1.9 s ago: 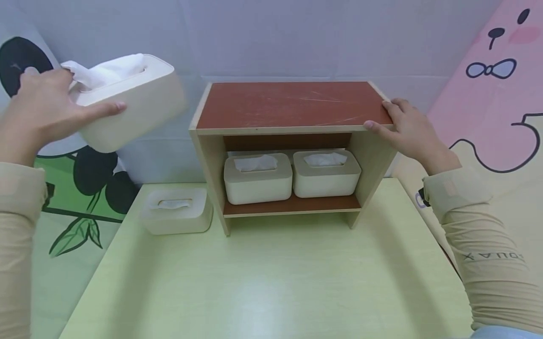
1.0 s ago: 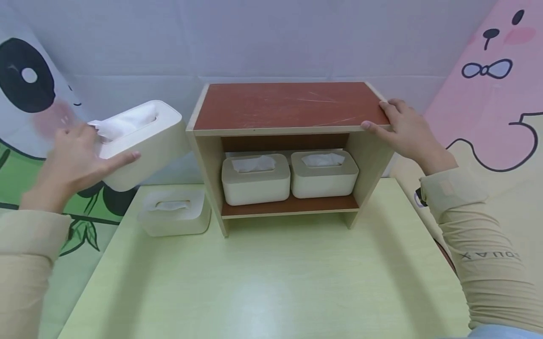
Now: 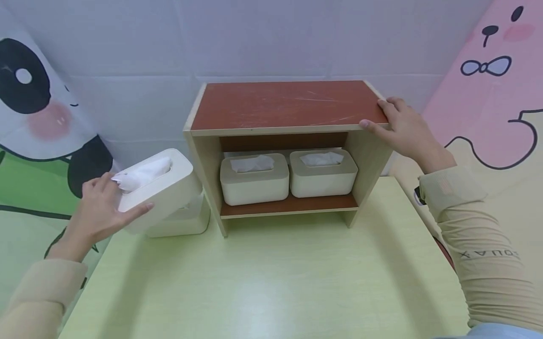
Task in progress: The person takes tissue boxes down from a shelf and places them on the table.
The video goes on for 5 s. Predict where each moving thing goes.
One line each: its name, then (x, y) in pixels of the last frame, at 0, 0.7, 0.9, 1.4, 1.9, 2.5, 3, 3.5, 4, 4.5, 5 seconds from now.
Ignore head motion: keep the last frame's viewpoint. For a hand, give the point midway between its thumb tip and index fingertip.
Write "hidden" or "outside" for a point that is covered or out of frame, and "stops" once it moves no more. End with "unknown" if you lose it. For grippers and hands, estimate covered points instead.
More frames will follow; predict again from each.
cream tissue box: (157, 190) (170, 219) (172, 224) (174, 241) (173, 252) (168, 257) (167, 258) (165, 257) stops
left hand: (132, 196) (145, 232) (148, 238) (146, 261) (150, 266) (146, 271) (144, 272) (145, 263) (142, 260) (144, 251) (159, 236)

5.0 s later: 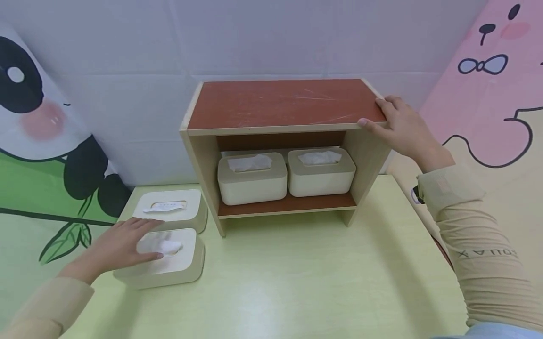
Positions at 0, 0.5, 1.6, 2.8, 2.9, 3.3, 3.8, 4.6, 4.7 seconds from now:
left hand: (157, 238) (184, 232) (244, 218) (252, 172) (253, 172) (250, 169) (251, 171) (251, 176) (251, 177)

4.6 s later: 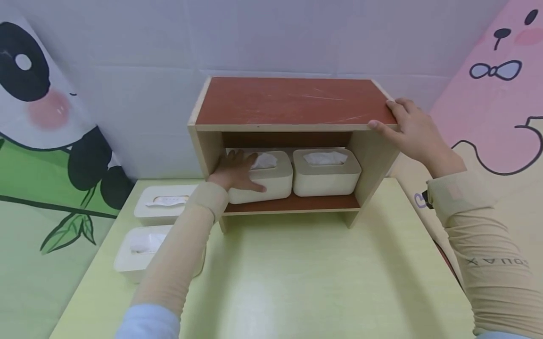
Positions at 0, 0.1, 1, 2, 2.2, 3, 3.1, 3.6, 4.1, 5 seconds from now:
cream tissue box: (259, 176) (259, 176) (259, 178) (261, 186) (262, 189) (260, 204) (261, 206) (261, 219) (258, 234) (250, 246)
left hand: (255, 171) (255, 172) (256, 173) (259, 183) (259, 187) (256, 202) (256, 204) (257, 217) (255, 231) (248, 243)

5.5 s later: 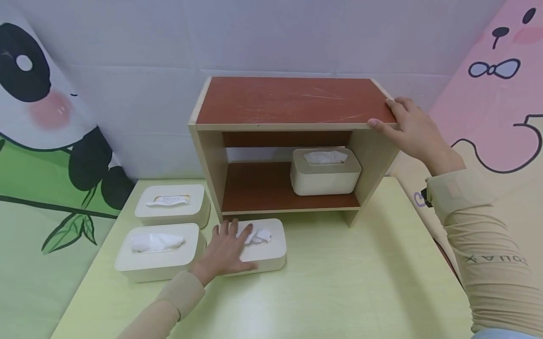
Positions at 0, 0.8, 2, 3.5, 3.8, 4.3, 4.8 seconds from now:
left hand: (248, 245) (246, 246) (275, 207) (308, 163) unknown

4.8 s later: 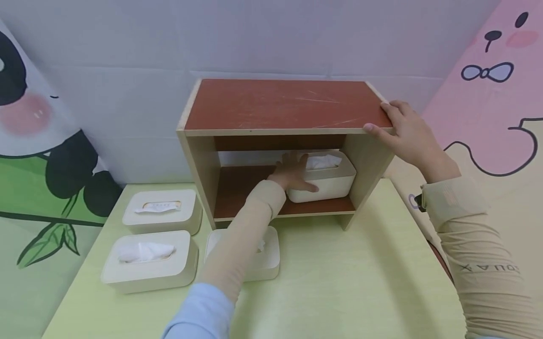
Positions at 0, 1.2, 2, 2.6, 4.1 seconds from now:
cream tissue box: (322, 176) (326, 183) (329, 192) (331, 202) (353, 248)
left hand: (305, 170) (313, 177) (316, 186) (316, 199) (333, 246)

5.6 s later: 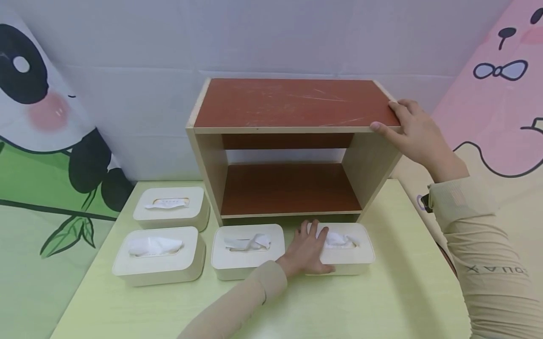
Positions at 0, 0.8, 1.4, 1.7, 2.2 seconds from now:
left hand: (323, 247) (322, 248) (321, 244) (309, 232) (274, 216)

